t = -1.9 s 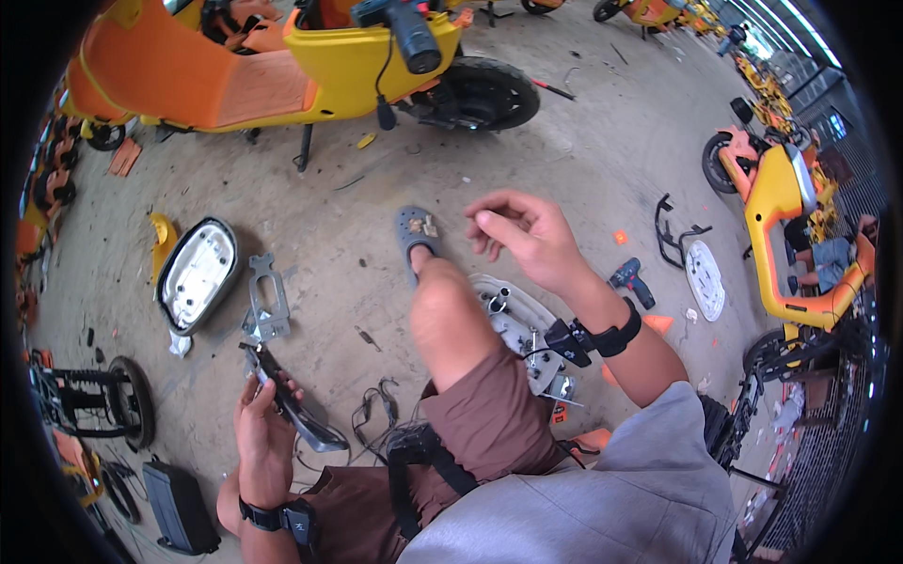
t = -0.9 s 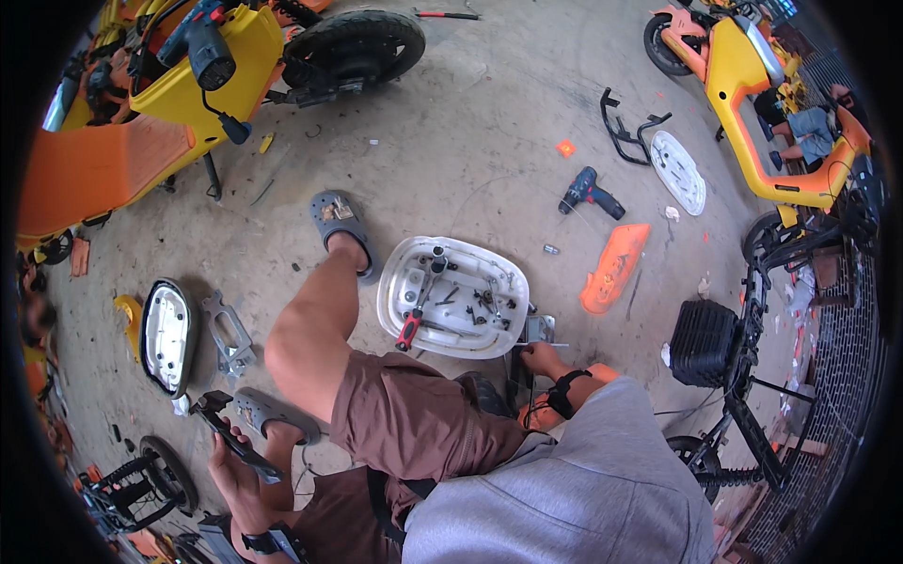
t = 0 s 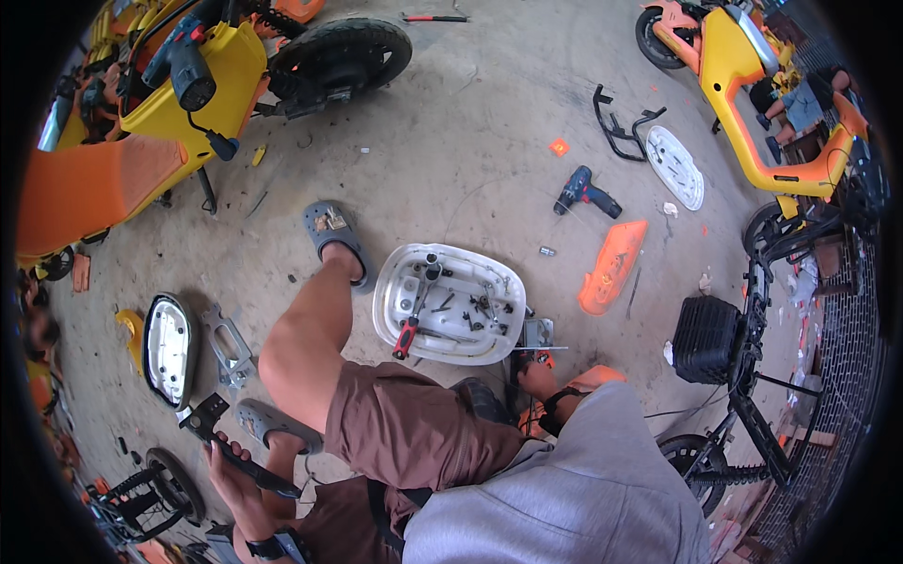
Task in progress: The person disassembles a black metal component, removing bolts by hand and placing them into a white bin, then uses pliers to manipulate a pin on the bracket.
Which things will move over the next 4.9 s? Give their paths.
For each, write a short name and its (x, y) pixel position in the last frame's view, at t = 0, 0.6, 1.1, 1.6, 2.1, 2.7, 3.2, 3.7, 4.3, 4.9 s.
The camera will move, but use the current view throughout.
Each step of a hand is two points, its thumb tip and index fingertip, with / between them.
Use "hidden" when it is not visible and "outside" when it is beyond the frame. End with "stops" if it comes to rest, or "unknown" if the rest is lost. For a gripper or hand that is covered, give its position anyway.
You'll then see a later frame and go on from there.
black metal kickstand with bracket: (234, 455) (237, 449) (242, 453) (234, 454) (238, 463) (231, 484) (228, 489) (231, 488) (241, 491) (244, 488)
adjustable wrench with black handle: hidden hidden hidden (545, 339) (477, 270) (223, 427) (249, 438) (245, 434) (229, 452) (220, 439)
left hand: (213, 442)/(213, 435) (215, 432)/(215, 426) (223, 434)/(214, 424) (222, 438)/(209, 424) (217, 447)/(218, 437) (193, 468)/(206, 456) (195, 474)/(205, 461) (200, 475)/(208, 459) (212, 484)/(223, 471) (211, 474)/(233, 470)
right hand: (522, 369)/(529, 367) (515, 367)/(524, 372) (511, 369)/(527, 364) (535, 350)/(546, 349) (468, 270)/(452, 254) (205, 423)/(250, 437) (237, 440)/(270, 445) (235, 443)/(269, 438) (218, 452)/(252, 449) (212, 442)/(249, 437)

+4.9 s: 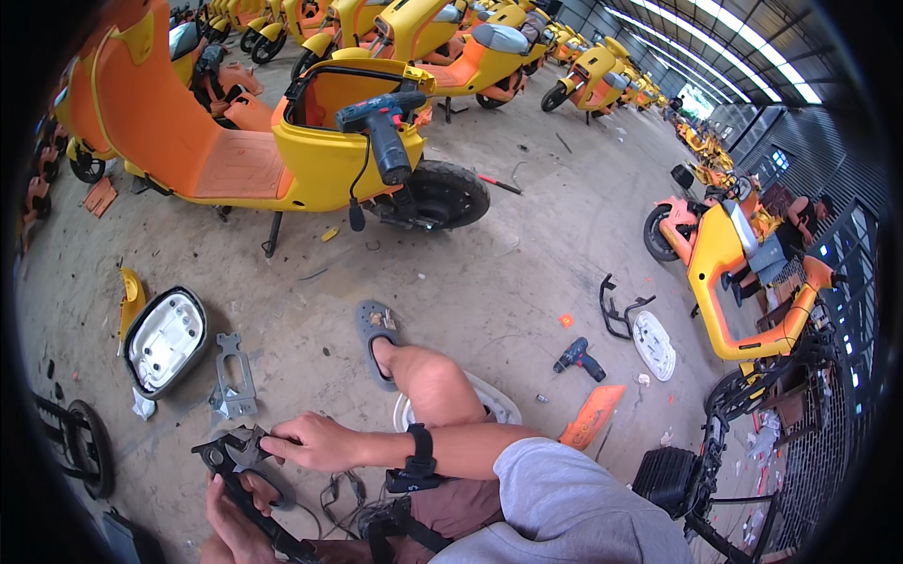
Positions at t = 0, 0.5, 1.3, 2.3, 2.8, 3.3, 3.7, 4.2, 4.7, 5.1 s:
black metal kickstand with bracket: (244, 502) (256, 501) (264, 496) (273, 504) (274, 507) (275, 504) (276, 505) (277, 505) (280, 501) (290, 488)
adjustable wrench with black handle: (264, 446) (285, 447) (293, 449) stops
left hand: (210, 473)/(238, 482) (227, 474)/(235, 460) (239, 469)/(250, 459) (249, 470)/(264, 460) (250, 471)/(267, 461) (253, 471)/(269, 461) (254, 473)/(270, 463) (253, 471)/(272, 462) (255, 468)/(266, 452) (268, 461)/(264, 438)
right hand: (263, 443)/(290, 457) (277, 450)/(301, 458) (286, 448)/(308, 454) (292, 456)/(307, 453) (289, 457)/(307, 459) (289, 458)/(306, 459) (293, 460)/(308, 454) (296, 458)/(310, 455) (288, 449)/(310, 465) (289, 439)/(307, 471)

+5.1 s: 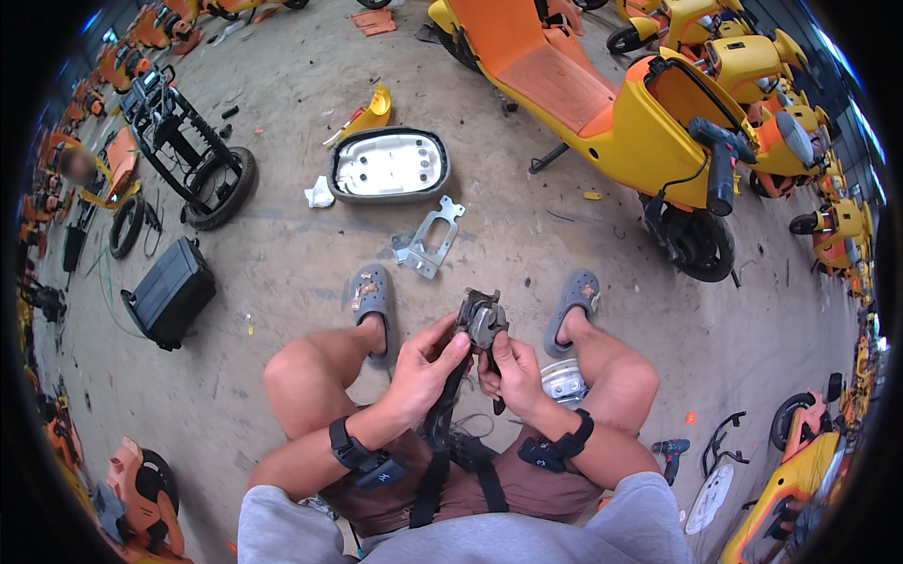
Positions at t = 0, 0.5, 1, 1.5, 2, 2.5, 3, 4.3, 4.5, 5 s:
black metal kickstand with bracket: (453, 369) (485, 343) (492, 327) (487, 311) (484, 310) (463, 311) (493, 356) (493, 329) (492, 329) (496, 321)
adjustable wrench with black handle: (491, 345) (515, 342) (522, 324) (514, 320) (515, 322) (506, 326) (551, 356) (525, 342) (522, 340) (531, 315)
left hand: (464, 336)/(469, 313) (495, 360)/(492, 304) (485, 337)/(486, 369) (489, 332)/(480, 354) (483, 339)/(469, 335) (456, 334)/(452, 354) (483, 378)/(458, 356) (497, 347)/(474, 360) (494, 347)/(473, 358) (494, 342)/(482, 385)
right hand: (502, 334)/(479, 367) (518, 344)/(493, 356) (531, 307)/(510, 338) (544, 297)/(493, 328) (551, 302)/(503, 336) (516, 303)/(480, 338) (504, 329)/(496, 345) (512, 323)/(496, 328) (511, 320)/(494, 330) (509, 308)/(507, 308)

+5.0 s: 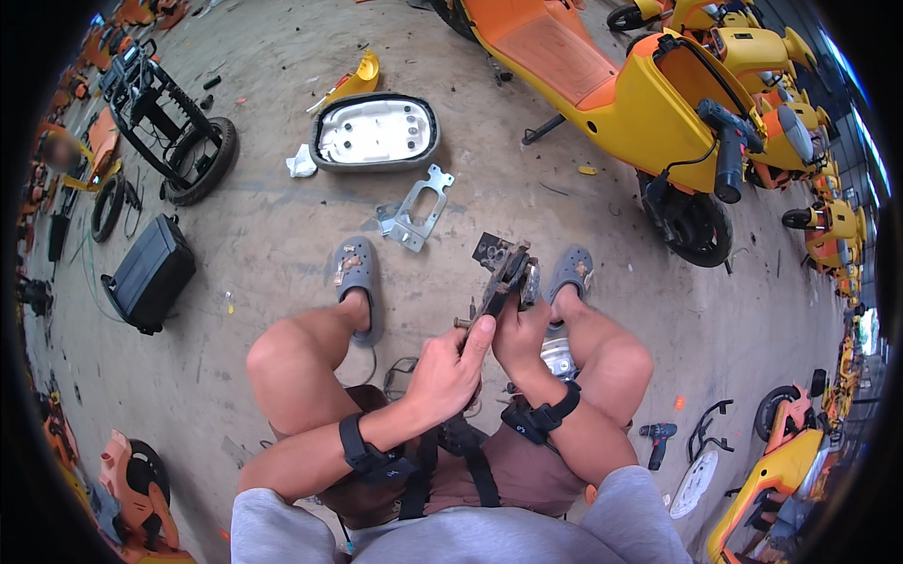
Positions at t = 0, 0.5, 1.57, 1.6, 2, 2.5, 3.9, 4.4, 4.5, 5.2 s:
black metal kickstand with bracket: (490, 303) (461, 326) (462, 318) (464, 315) (460, 306) (447, 307) (428, 355) (432, 355) stops
adjustable wrench with black handle: (526, 296) (517, 294) (486, 309) (486, 308) (486, 319) (476, 314) (518, 320) (514, 318) (515, 317) (492, 303)
left hand: (487, 327)/(473, 372) (447, 314)/(455, 376) (464, 322)/(464, 369) (466, 321)/(465, 363) (466, 313)/(469, 337) (442, 314)/(451, 355) (422, 335)/(416, 394) (427, 336)/(422, 396) (429, 334)/(426, 394) (429, 327)/(438, 384)
right hand: (503, 288)/(500, 288) (500, 299)/(520, 273) (490, 298)/(501, 262) (495, 297)/(497, 263) (516, 278)/(473, 301) (464, 304)/(480, 265) (488, 357)/(505, 277) (483, 346)/(504, 272) (481, 345)/(504, 273) (461, 320)/(495, 263)

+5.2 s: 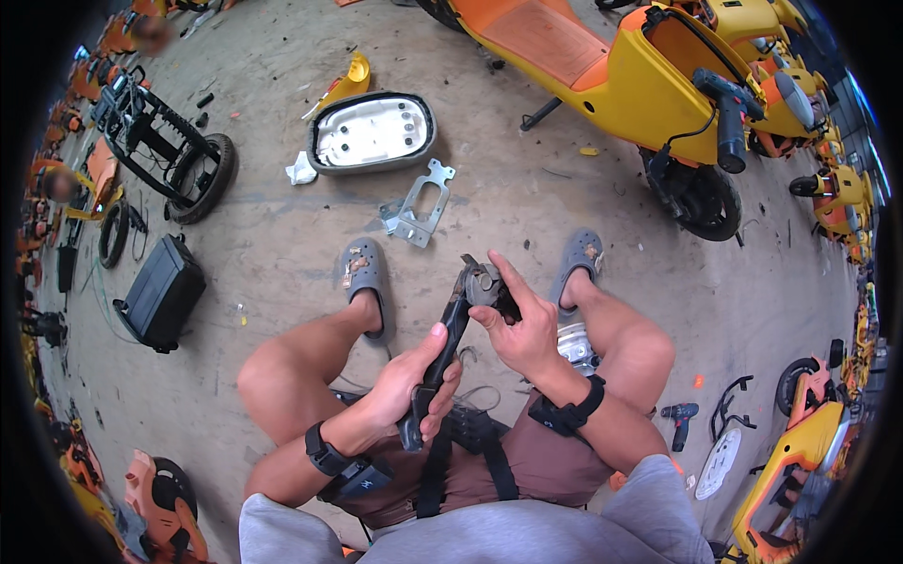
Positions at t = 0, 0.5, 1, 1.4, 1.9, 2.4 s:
black metal kickstand with bracket: (443, 345) (454, 333) (452, 313) (454, 305) (431, 350) (436, 358)
adjustable wrench with black handle: (497, 293) (483, 284) (483, 298) (496, 307) (523, 304) (531, 311)
left hand: (434, 322)/(447, 380) (446, 309)/(466, 363) (445, 311)/(458, 359) (445, 319)/(458, 357) (420, 328)/(421, 392) (429, 340)/(422, 398)
right hand: (467, 313)/(497, 253) (468, 283)/(489, 254) (485, 272)/(470, 261) (493, 307)/(489, 265) (495, 341)/(504, 259) (508, 346)/(499, 275)

